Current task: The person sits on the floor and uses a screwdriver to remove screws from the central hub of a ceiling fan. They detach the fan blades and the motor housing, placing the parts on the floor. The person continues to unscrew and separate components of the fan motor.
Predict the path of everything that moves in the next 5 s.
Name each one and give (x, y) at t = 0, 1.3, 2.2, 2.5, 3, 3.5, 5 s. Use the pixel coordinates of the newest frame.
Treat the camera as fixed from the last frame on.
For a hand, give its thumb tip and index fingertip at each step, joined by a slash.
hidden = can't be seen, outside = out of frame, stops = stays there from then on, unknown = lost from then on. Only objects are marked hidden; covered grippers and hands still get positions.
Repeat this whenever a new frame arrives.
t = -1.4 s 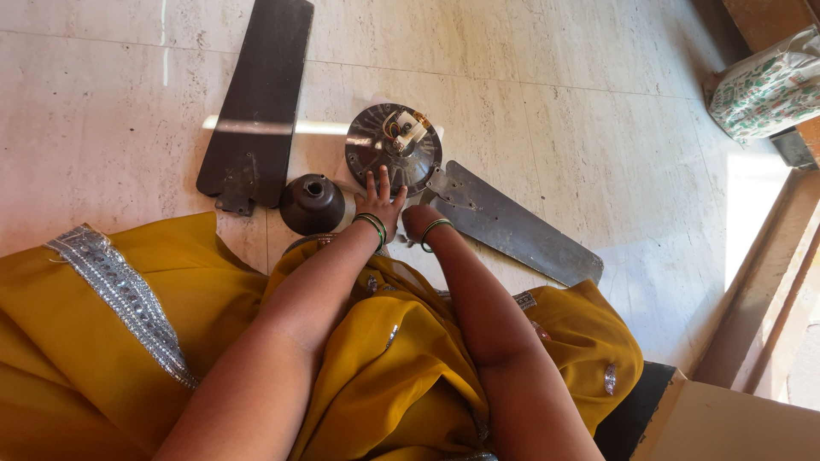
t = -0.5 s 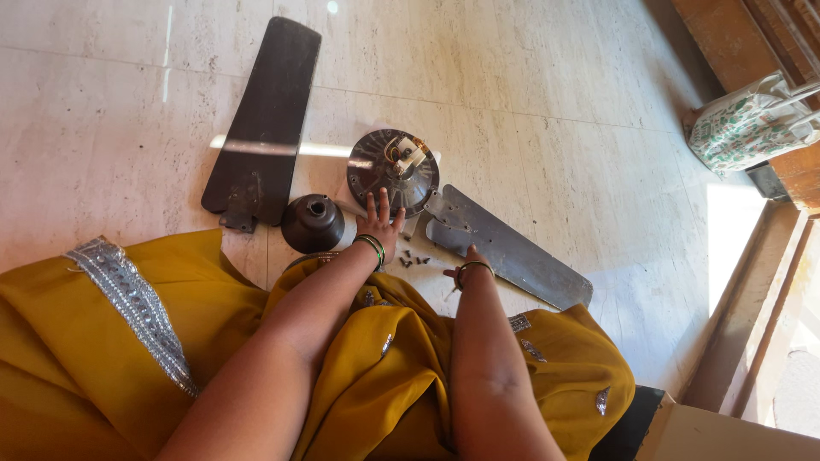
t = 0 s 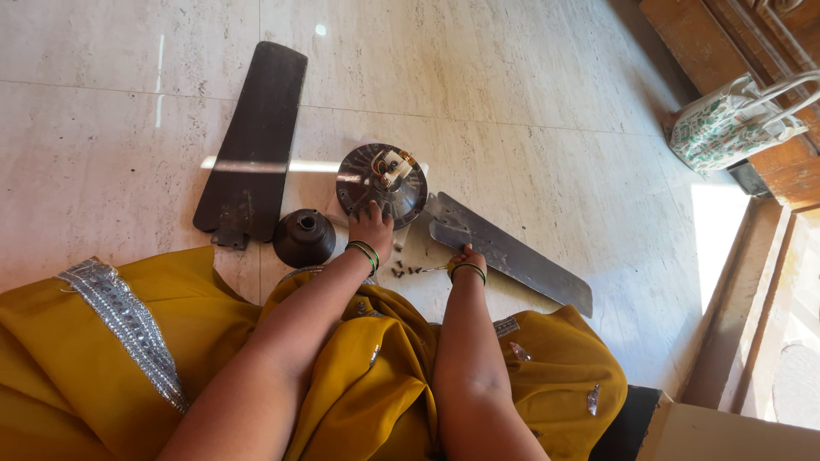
dark metal fan blade: (510, 256) (298, 57) (260, 125) stops
yellow-handled screwdriver: (439, 268) (426, 244) (416, 257) (417, 258) (416, 260) (415, 260) (389, 264)
left hand: (390, 240)/(387, 213) (242, 137)/(241, 123) (200, 195)/(190, 193) (216, 191)/(202, 185) (237, 186)/(196, 177) (241, 199)/(189, 188) (348, 191)/(338, 162)
right hand: (468, 241)/(468, 243) (430, 190)/(422, 187) (412, 206)/(408, 206) (410, 207)/(407, 208) (409, 210)/(407, 211) (410, 213)/(408, 212) (397, 213)/(392, 224)

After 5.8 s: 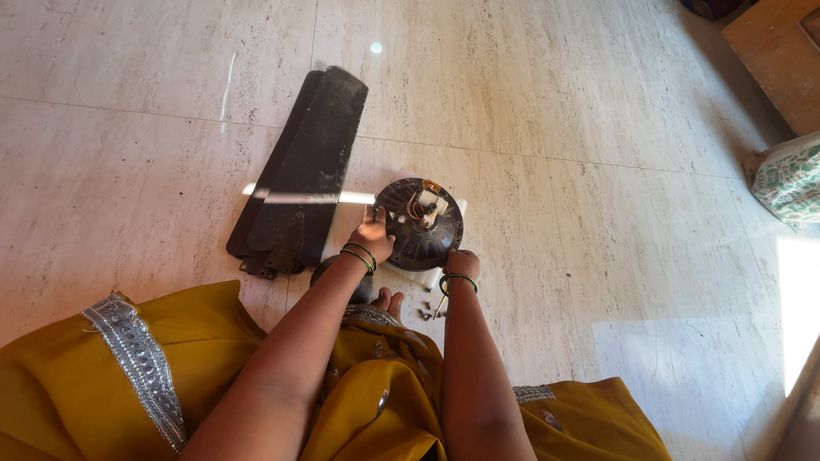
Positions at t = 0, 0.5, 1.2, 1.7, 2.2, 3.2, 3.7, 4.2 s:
round fan motor hub: (418, 224) (413, 229) (407, 238) (408, 229) (416, 223) (408, 220) (408, 220) (414, 223)
yellow-handled screwdriver: (443, 297) (446, 295) (449, 295) (452, 295) (456, 308) (480, 291) (473, 302) (432, 307)
left hand: (391, 239)/(378, 207) (381, 238)/(368, 207) (371, 243)/(361, 209) (372, 236)/(365, 199) (381, 231)/(371, 200) (321, 198)/(314, 187) (292, 242)/(267, 219) (292, 244)/(258, 218)
right hand: (452, 247)/(451, 253) (455, 242)/(456, 247) (450, 232)/(452, 231) (453, 230)/(451, 243) (446, 248)/(437, 262) (479, 240)/(473, 245) (445, 270)/(448, 284) (419, 260)/(421, 273)

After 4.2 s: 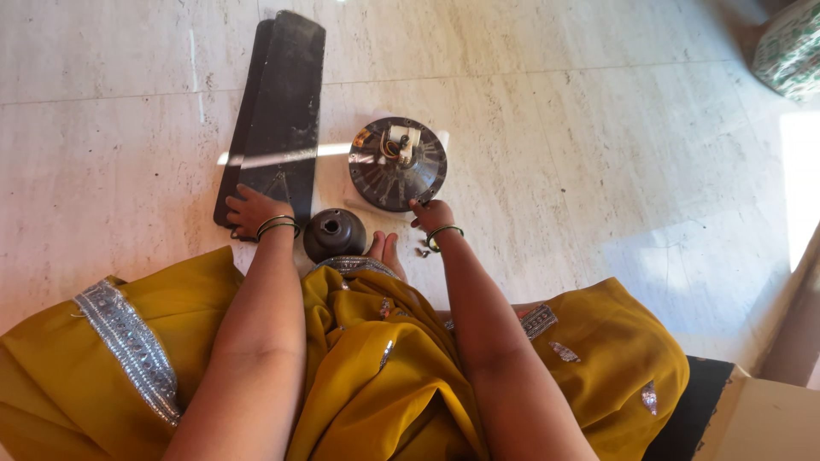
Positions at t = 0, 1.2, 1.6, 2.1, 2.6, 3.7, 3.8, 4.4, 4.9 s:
dark metal fan blade: (284, 115) (261, 101) (230, 73) (306, 101) (340, 107) (470, 85) (470, 81) (482, 145) (553, 186)
round fan motor hub: (397, 163) (392, 168) (381, 164) (388, 166) (386, 172) (388, 194) stops
yellow-handled screwdriver: (433, 246) (428, 235) (437, 242) (432, 241) (431, 236) (507, 267) (506, 258) (501, 256) (497, 255)
left hand: (278, 206)/(237, 186) (206, 150)/(200, 155) (169, 105)/(167, 112) (243, 90)/(241, 96) (276, 100)/(273, 104) (354, 112)/(348, 113) (354, 114)/(349, 114) (395, 142)/(389, 140) (391, 157)/(394, 158)
right hand: (411, 201)/(417, 214) (427, 183)/(438, 190) (413, 192)/(421, 200) (412, 193)/(416, 202) (422, 185)/(424, 191) (499, 231)/(513, 225) (493, 215)/(508, 213) (476, 178)/(485, 184) (519, 187)/(518, 190)

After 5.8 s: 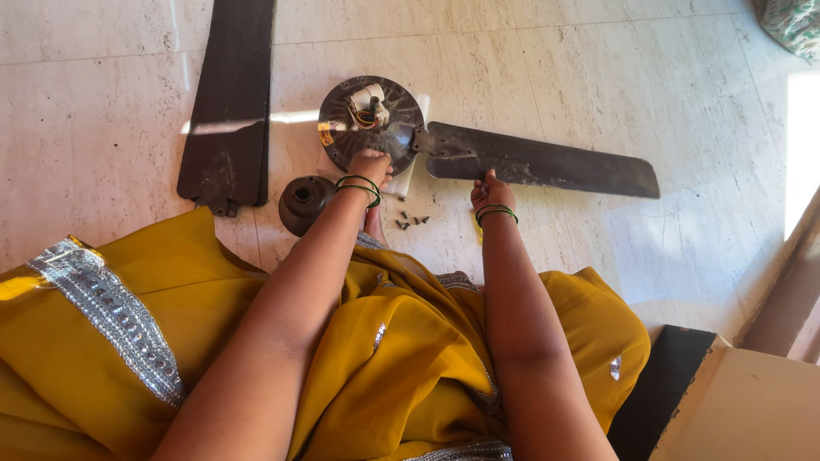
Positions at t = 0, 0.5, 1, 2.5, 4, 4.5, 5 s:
round fan motor hub: (370, 125) (370, 125) (366, 128) (361, 108) (374, 115) stops
left hand: (389, 154)/(389, 157) (406, 164)/(398, 158) (403, 159)/(402, 150) (320, 119)/(312, 105) (348, 138)/(338, 118) (349, 129)/(329, 110) (417, 180)/(405, 188)
right hand: (489, 169)/(486, 168) (488, 163)/(482, 170) (471, 172)/(468, 171) (399, 199)/(396, 201) (421, 99)/(424, 102) (465, 122)/(469, 124) (443, 131)/(443, 126)

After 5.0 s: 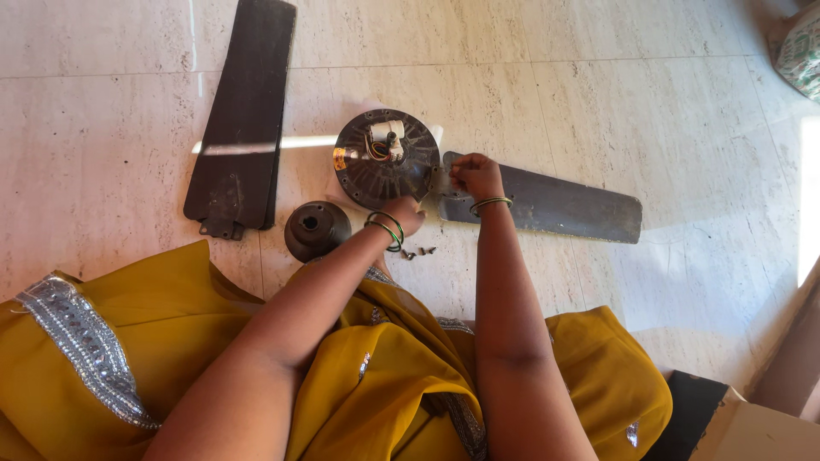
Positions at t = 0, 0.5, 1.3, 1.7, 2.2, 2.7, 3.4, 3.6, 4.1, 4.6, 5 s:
dark metal fan blade: (541, 202) (546, 202) (541, 208) (540, 215) (539, 222) (541, 220) (548, 217) stops
left hand: (425, 215)/(412, 221) (460, 230)/(441, 209) (464, 218)/(461, 213) (455, 220)/(450, 212) (438, 220)/(437, 215) (438, 183)/(440, 178) (440, 176)/(437, 180) (440, 174)/(438, 178) (443, 174)/(441, 178) (447, 180)/(443, 179) (447, 175)/(441, 172)
right hand: (453, 169)/(453, 165) (447, 177)/(447, 169) (452, 175)/(453, 169) (453, 172)/(446, 168) (452, 174)/(450, 171) (450, 172)/(448, 170) (448, 177)/(450, 177) (451, 176)/(448, 176) (447, 175)/(451, 177) (472, 173)/(475, 173) (522, 225)/(528, 230)

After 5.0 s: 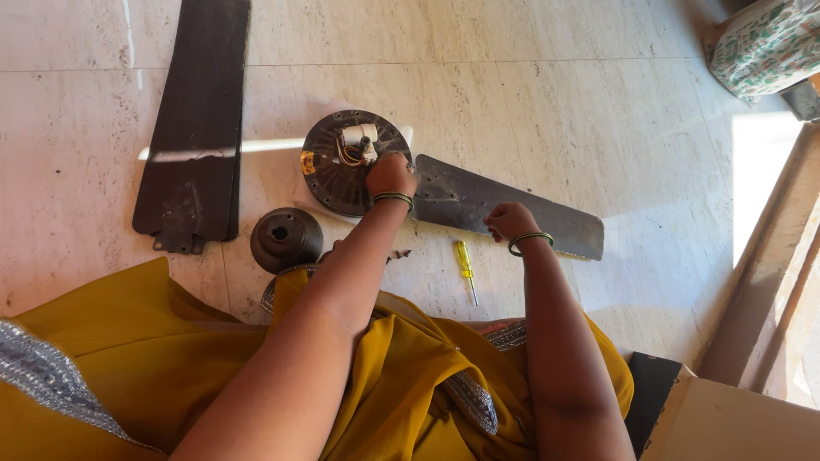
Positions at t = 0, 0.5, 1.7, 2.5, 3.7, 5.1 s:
yellow-handled screwdriver: (465, 266) (468, 278) (443, 149) (425, 151) hidden hidden
right hand: (484, 220)/(489, 224) (456, 255)/(469, 247) (452, 151)/(456, 139) (433, 152)/(432, 138) (421, 156)/(429, 146) (420, 156)/(431, 149)

